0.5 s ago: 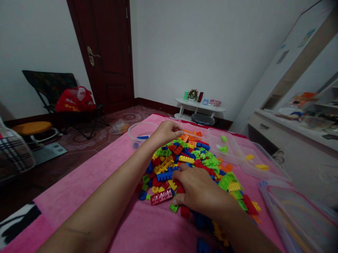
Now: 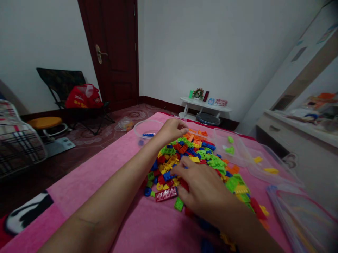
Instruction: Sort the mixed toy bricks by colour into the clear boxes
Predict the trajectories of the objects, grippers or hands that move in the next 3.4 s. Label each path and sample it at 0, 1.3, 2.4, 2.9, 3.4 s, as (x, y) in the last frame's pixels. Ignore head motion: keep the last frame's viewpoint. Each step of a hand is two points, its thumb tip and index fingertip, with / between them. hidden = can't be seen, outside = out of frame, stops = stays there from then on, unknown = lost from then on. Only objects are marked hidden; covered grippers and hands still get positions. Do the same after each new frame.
long red brick: (166, 194) (212, 147) (180, 115) hidden hidden
left hand: (187, 131)/(187, 134) (201, 131)/(209, 140) (180, 102)/(182, 109) (201, 122)/(200, 123) (187, 152)/(192, 152)
right hand: (182, 183)/(175, 180) (212, 149)/(212, 147) (235, 135)/(229, 131) (220, 143)/(215, 142) (202, 166)/(199, 161)

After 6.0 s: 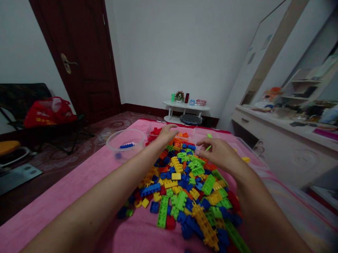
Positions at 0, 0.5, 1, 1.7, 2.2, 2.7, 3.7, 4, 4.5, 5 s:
bunch of green bricks: (196, 166) (188, 164) (189, 156) (186, 146) (184, 148) (205, 142) (204, 136) (204, 136) (204, 136) hidden
bunch of green bricks: hidden hidden hidden hidden hidden hidden (203, 167) (190, 152) (197, 154) hidden
left hand: (180, 135)/(181, 130) (181, 154)/(184, 151) (186, 166)/(192, 155) (189, 146)/(187, 148) (186, 140)/(183, 150) (185, 138)/(184, 149) (182, 161)/(188, 161) (191, 145)/(194, 143) (192, 150)/(200, 145) (209, 176)/(213, 165)
right hand: (197, 152)/(197, 147) (195, 171)/(190, 159) (195, 160)/(196, 158) (193, 153)/(199, 154) (183, 153)/(187, 150) (202, 135)/(206, 134) (203, 173)/(203, 166) (194, 151)/(198, 149) (193, 141)/(192, 144) unknown

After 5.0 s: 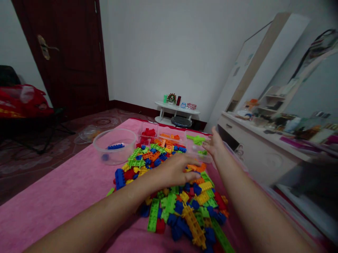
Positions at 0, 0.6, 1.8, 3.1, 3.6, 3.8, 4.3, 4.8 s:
long yellow chassis brick: (193, 226) hidden (163, 226) (181, 145) (180, 149) (184, 148) hidden hidden
left hand: (200, 177)/(204, 167) (205, 244)/(212, 227) (170, 165)/(172, 161) (178, 148)/(178, 152) (187, 154)/(188, 155) (184, 154)/(188, 153) (179, 155)/(182, 151) (178, 158)/(181, 156)

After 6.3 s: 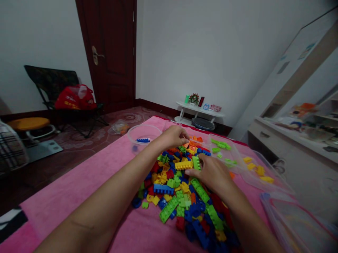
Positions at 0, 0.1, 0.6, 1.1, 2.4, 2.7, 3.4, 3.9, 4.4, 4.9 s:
bunch of green bricks: (196, 163) (201, 162) (206, 173) (230, 156) (237, 155) (231, 147) stops
left hand: (187, 142)/(189, 141) (187, 142)/(189, 142) (191, 163)/(194, 160) (203, 151)/(202, 151) (201, 154)/(204, 151) (199, 155)/(202, 153) (194, 161)/(203, 150) (204, 156)/(209, 152) (183, 138)/(185, 134) (182, 152)/(186, 149)
right hand: (187, 169)/(197, 164) (191, 165)/(203, 165) (201, 177)/(205, 176) (227, 150)/(224, 149) (229, 151)/(234, 151) (246, 138)/(243, 139) (199, 164)/(196, 156) (206, 152)/(202, 149) (215, 184)/(209, 175) (219, 185)/(210, 181)

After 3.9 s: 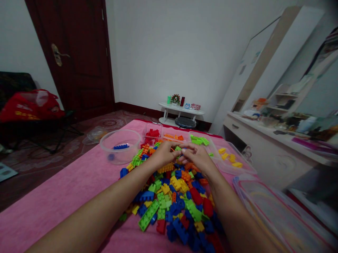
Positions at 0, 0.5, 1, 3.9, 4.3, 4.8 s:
left hand: (181, 153)/(186, 149) (161, 138)/(163, 134) (162, 153)/(166, 149) (174, 177)/(175, 168) (172, 168)/(175, 168) (189, 179)/(191, 177)
right hand: (181, 150)/(179, 147) (193, 178)/(188, 170) (196, 178)/(189, 176) unknown

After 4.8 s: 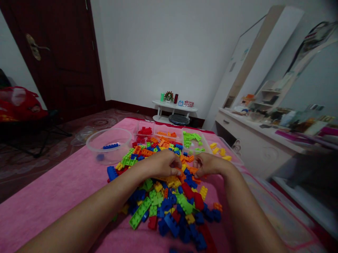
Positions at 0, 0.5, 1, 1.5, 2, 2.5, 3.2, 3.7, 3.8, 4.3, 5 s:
bunch of orange bricks: (189, 163) (187, 163) (189, 163) (180, 145) (163, 130) (166, 133) stops
bunch of orange bricks: hidden hidden hidden hidden (187, 160) (187, 160) (185, 159) (171, 148) (167, 150) (164, 152) (166, 154)
left hand: (180, 174)/(182, 172) (177, 160)/(178, 161) (178, 174)/(184, 171) (175, 140)/(179, 143) (162, 124)/(167, 125) (176, 127)/(174, 127) (175, 151)/(176, 148) (168, 139)/(174, 143) (169, 142)/(172, 143) (169, 145)/(172, 144) (171, 143)/(175, 148)
right hand: (200, 177)/(198, 169) (201, 182)/(194, 171) (200, 177)/(197, 167) (181, 144)/(183, 138) (202, 128)/(202, 127) (192, 144)/(189, 142) (190, 165)/(189, 161) (180, 146)/(179, 142) (183, 152)/(180, 149) (193, 158)/(189, 155) (191, 161)/(190, 161)

